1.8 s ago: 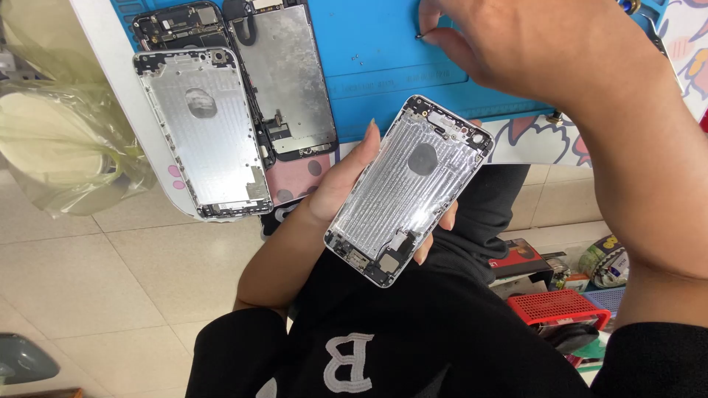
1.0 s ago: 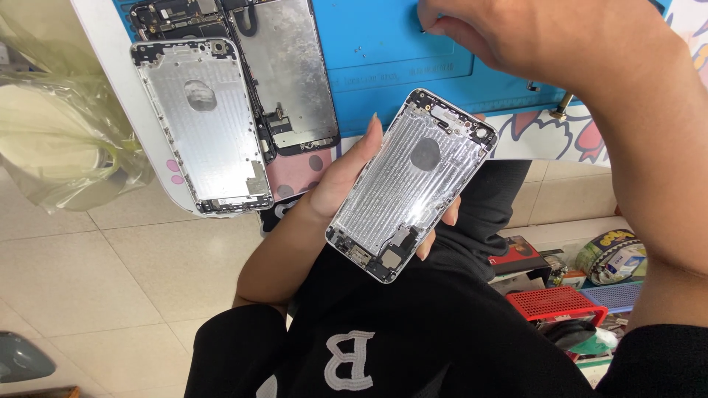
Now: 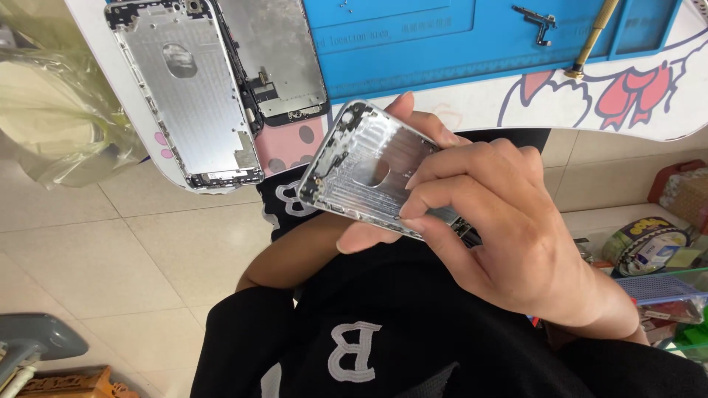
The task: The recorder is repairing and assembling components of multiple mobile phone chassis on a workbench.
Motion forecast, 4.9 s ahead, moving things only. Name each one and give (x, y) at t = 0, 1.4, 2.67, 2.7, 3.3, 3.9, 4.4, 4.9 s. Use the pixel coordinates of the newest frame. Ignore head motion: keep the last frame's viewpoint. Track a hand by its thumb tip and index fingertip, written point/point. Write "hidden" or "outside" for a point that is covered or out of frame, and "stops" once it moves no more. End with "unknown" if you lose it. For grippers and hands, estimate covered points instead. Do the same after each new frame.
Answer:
silver phone rear housing with speaker: (387, 171) (404, 200) (410, 194) (410, 194) (411, 193) (399, 197) (434, 242) (447, 235)
left hand: (396, 124)/(439, 129) (406, 279)/(389, 159) (424, 245)/(376, 168) (423, 246)/(377, 169) (421, 239)/(379, 171) (362, 257)/(421, 163) (401, 151)/(485, 226) (443, 234)/(459, 158)
right hand: (416, 218)/(418, 204) (436, 267)/(394, 245) (419, 262)/(386, 243) (419, 263)/(386, 244) (408, 273)/(376, 250) (450, 247)/(446, 211) (547, 264)/(485, 104) (570, 259)/(552, 133)

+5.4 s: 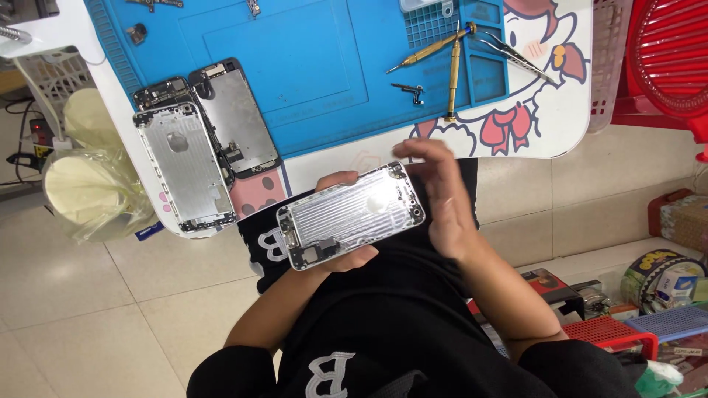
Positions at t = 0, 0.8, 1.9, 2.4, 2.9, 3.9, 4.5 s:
silver phone rear housing with speaker: (351, 216) (326, 175) (328, 179) (326, 180) (328, 182) (332, 189) (334, 187)
small black flex cable bracket: (410, 91) (412, 96) (348, 132) (343, 136) (347, 131) (360, 146) (374, 152)
left hand: (370, 250)/(354, 174) (347, 210)/(329, 136) (363, 212)/(326, 144) (365, 211)/(325, 142) (367, 212)/(328, 145) (360, 224)/(342, 151) (357, 231)/(342, 157)
right hand: (431, 187)/(417, 141) (421, 96)/(426, 95) (354, 128)/(364, 128) (352, 138)/(359, 132) (359, 129)/(364, 126) (369, 142)/(372, 136) (396, 213)/(378, 130)

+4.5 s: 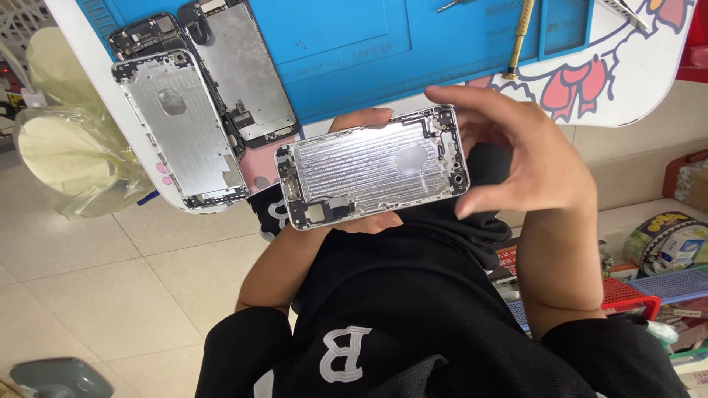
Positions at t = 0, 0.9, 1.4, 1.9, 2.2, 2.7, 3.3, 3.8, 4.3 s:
silver phone rear housing with speaker: (372, 168) (413, 243) (407, 240) (405, 234) (400, 227) (391, 226) (413, 231) (415, 235) (420, 233)
small black flex cable bracket: (426, 123) (437, 180) (425, 182) (423, 178) (419, 172) (420, 174) (429, 181) stops
left hand: (397, 221)/(385, 130) (381, 166)/(402, 157) (414, 189)/(413, 184) (413, 179)/(405, 179) (411, 171)/(402, 170) (406, 174)/(411, 171) (413, 180)/(425, 167) (401, 183)/(428, 167) (408, 189)/(430, 166)
right hand: (453, 206)/(437, 94) (474, 262)/(434, 154) (461, 264)/(424, 156) (452, 261)/(420, 153) (445, 251)/(416, 146) (450, 232)/(417, 152) (480, 265)/(428, 166) (493, 253)/(432, 162) (498, 245)/(437, 159)

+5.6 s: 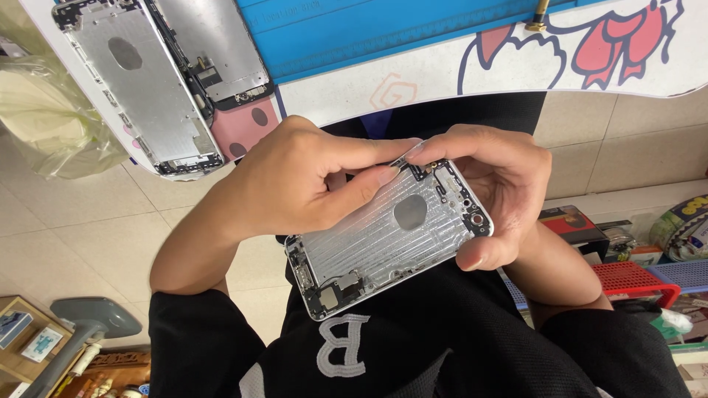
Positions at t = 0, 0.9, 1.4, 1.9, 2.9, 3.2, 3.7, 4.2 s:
silver phone rear housing with speaker: (387, 234) (384, 229) (375, 223) (366, 214) (356, 241) (355, 239) (341, 234) (327, 197)
small black flex cable bracket: (413, 170) (413, 170) (406, 161) (406, 149) (403, 179) (402, 177) (395, 176) (372, 134)
left hand: (384, 177)/(413, 150) (400, 166)/(414, 140) (396, 155)/(406, 132) (391, 147)/(394, 137) (387, 171)/(399, 156) (386, 168)/(409, 135) (379, 167)/(395, 156) (355, 129)/(367, 113)
right hand: (468, 262)/(423, 147) (450, 261)/(420, 144) (442, 261)/(416, 135) (456, 264)/(418, 119) (431, 281)/(419, 154) (423, 277)/(420, 150) (403, 267)/(408, 151) (517, 40)/outside

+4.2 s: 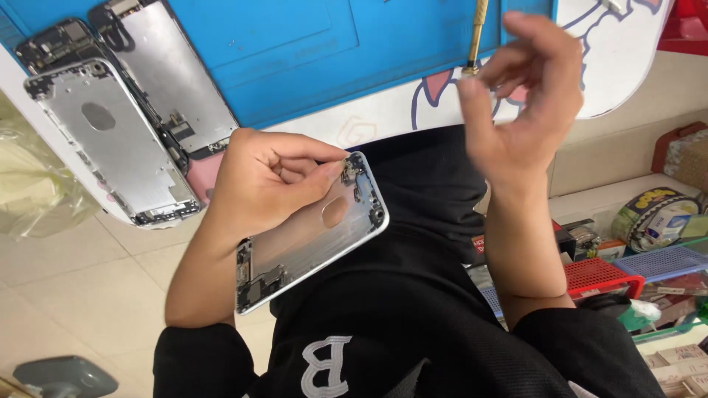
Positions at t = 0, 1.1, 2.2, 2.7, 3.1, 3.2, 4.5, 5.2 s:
silver phone rear housing with speaker: (311, 233) (311, 219) (305, 215) (305, 214) (304, 213) (305, 213) (363, 132) (372, 115)
small black flex cable bracket: (347, 174) (346, 165) (336, 165) (336, 164) (335, 163) (336, 163) (339, 83) (339, 75)
gold screwdriver with black-banded cap: (478, 27) (475, 49) (313, 24) (328, 7) (323, 18) (327, 17) (423, 131) (413, 101)
left hand: (332, 170)/(342, 155) (330, 166)/(342, 149) (322, 166)/(336, 156) (322, 165)/(336, 155) (322, 164)/(336, 154) (323, 164)/(336, 154) (326, 87)/(318, 82) (330, 82)/(317, 80)
right hand: (463, 90)/(512, 34) (440, 70)/(475, 35) (286, 24)/(298, 23) (304, 8)/(322, 10) (292, 22)/(319, 19) (293, 22)/(321, 21) (405, 117)/(421, 104) (400, 91)/(409, 82)

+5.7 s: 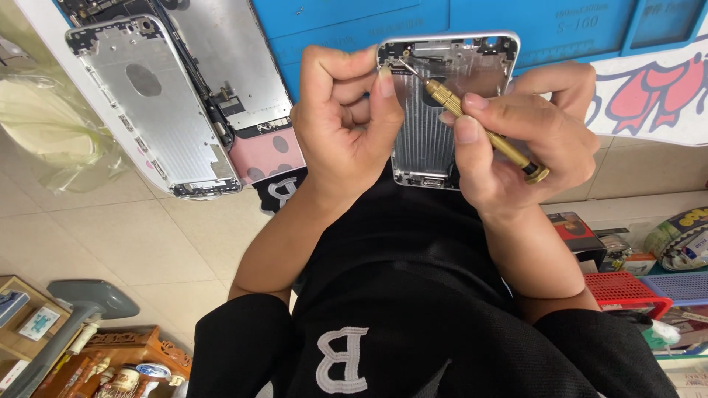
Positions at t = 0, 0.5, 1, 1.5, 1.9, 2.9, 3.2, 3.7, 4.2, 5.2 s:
silver phone rear housing with speaker: (440, 113) (442, 105) (445, 104) (449, 105) (410, 180) (385, 182) (386, 179) (384, 178) (385, 178) (388, 172)
small black flex cable bracket: (398, 69) (395, 66) (398, 64) (402, 60) (431, 111) (428, 117) (428, 116) (427, 116) (428, 116) (425, 107)
gold screwdriver with black-banded cap: (476, 122) (468, 119) (465, 118) (489, 117) (593, 62) (532, 68) (533, 70) stops
left hand: (389, 78)/(367, 72) (388, 77)/(365, 69) (391, 76)/(369, 67) (391, 72)/(374, 64) (418, 111)/(416, 100) (420, 116)/(416, 106) (424, 116)/(416, 105) (424, 114)/(415, 104) (424, 114)/(416, 103) (420, 106)/(411, 94)
right hand: (463, 105)/(477, 97) (450, 111)/(465, 101) (448, 108)/(462, 101) (473, 121)/(498, 105) (568, 71)/(576, 51) (482, 92)/(488, 75) (477, 93)/(488, 81) (475, 97)/(484, 85) (479, 95)/(486, 82) (480, 89)/(492, 81)

